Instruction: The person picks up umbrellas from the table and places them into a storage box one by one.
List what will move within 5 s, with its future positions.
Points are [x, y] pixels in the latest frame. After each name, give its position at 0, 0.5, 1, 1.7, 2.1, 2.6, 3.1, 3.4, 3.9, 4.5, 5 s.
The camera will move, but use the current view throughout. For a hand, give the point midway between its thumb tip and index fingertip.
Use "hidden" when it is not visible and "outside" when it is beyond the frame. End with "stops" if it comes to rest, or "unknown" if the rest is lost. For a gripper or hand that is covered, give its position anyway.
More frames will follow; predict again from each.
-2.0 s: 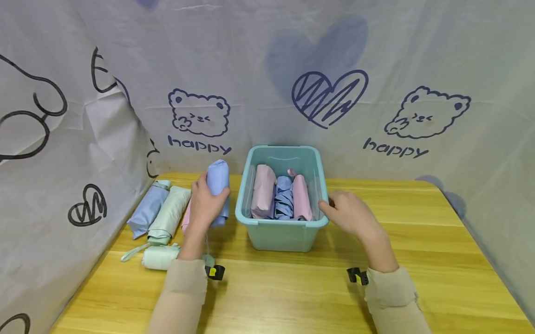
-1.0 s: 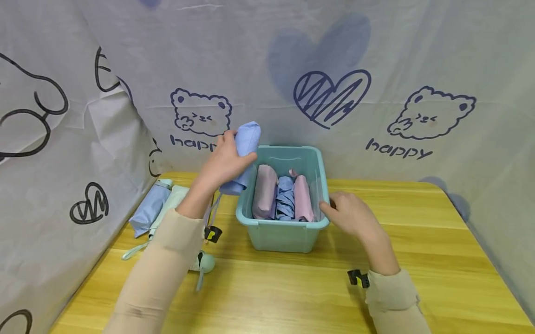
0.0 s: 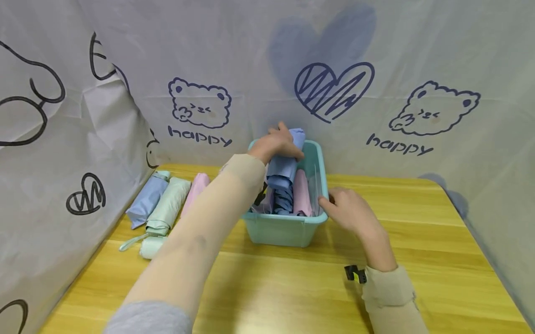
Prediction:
blue folded umbrella: [287, 158] [287, 179] [286, 187] [284, 187] stops
left hand: [286, 142] [287, 157] [286, 165] [284, 171] [291, 161] [288, 144] [266, 136] [242, 138] [218, 158] [203, 184] [203, 192]

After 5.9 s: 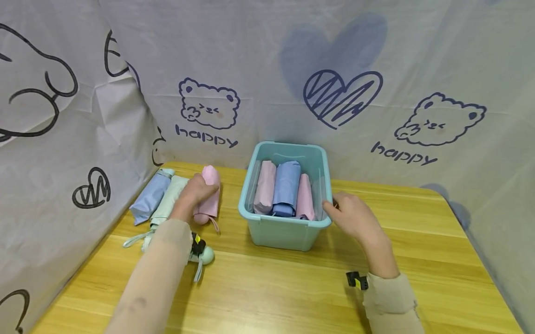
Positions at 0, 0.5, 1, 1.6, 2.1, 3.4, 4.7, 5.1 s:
pink folded umbrella: [207, 195] [213, 187] [217, 177] [228, 160] [263, 146] [303, 172] [307, 187] [307, 187]
left hand: [212, 184] [215, 175] [217, 165] [228, 146] [264, 135] [304, 163] [304, 160] [297, 151]

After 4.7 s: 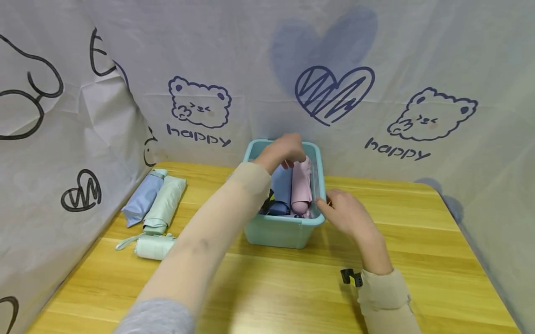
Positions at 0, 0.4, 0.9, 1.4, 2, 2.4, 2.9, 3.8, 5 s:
mint green folded umbrella: [165, 204] [165, 204] [165, 204] [165, 204] [165, 204] [165, 204] [164, 208] [164, 204] [177, 189]
left hand: [297, 158] [290, 149] [265, 141] [224, 141] [191, 161] [174, 179] [172, 190] [173, 185] [185, 169]

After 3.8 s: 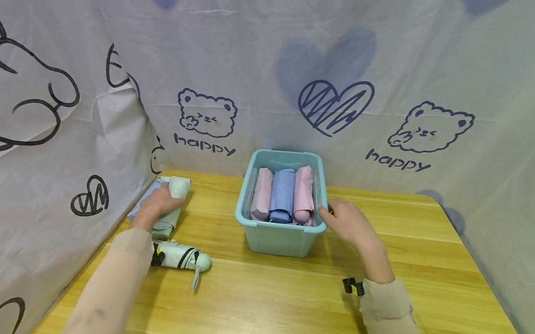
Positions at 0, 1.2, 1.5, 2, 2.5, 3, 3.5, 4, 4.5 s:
mint green folded umbrella: [171, 207] [186, 191] [192, 188] [206, 177] [228, 167] [246, 161] [269, 153] [284, 163] [289, 176]
left hand: [178, 191] [191, 175] [196, 172] [210, 161] [234, 151] [255, 148] [277, 148] [289, 158] [289, 161]

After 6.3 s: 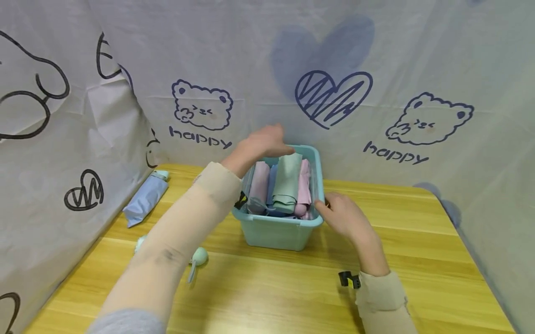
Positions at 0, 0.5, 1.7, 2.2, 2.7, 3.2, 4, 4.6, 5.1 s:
blue umbrella with mint handle: [145, 198] [145, 198] hidden [149, 195] [149, 195] [149, 195] [147, 194] [152, 186] [162, 175]
left hand: [285, 146] [257, 140] [174, 169] [160, 179] [156, 188] [151, 193] [149, 188] [154, 180] [162, 174]

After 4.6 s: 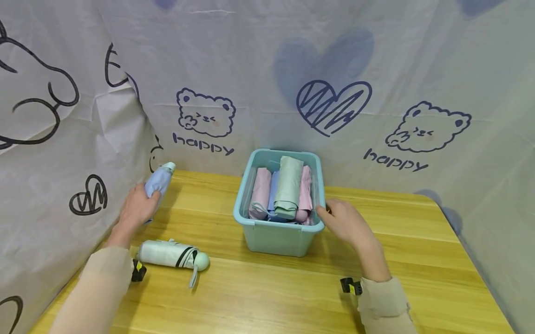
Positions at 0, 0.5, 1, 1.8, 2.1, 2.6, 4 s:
blue umbrella with mint handle: [155, 190] [166, 180] [180, 173] [221, 170] [237, 169] [254, 176] [265, 188]
left hand: [157, 185] [165, 179] [180, 170] [220, 169] [234, 171] [251, 175] [269, 175]

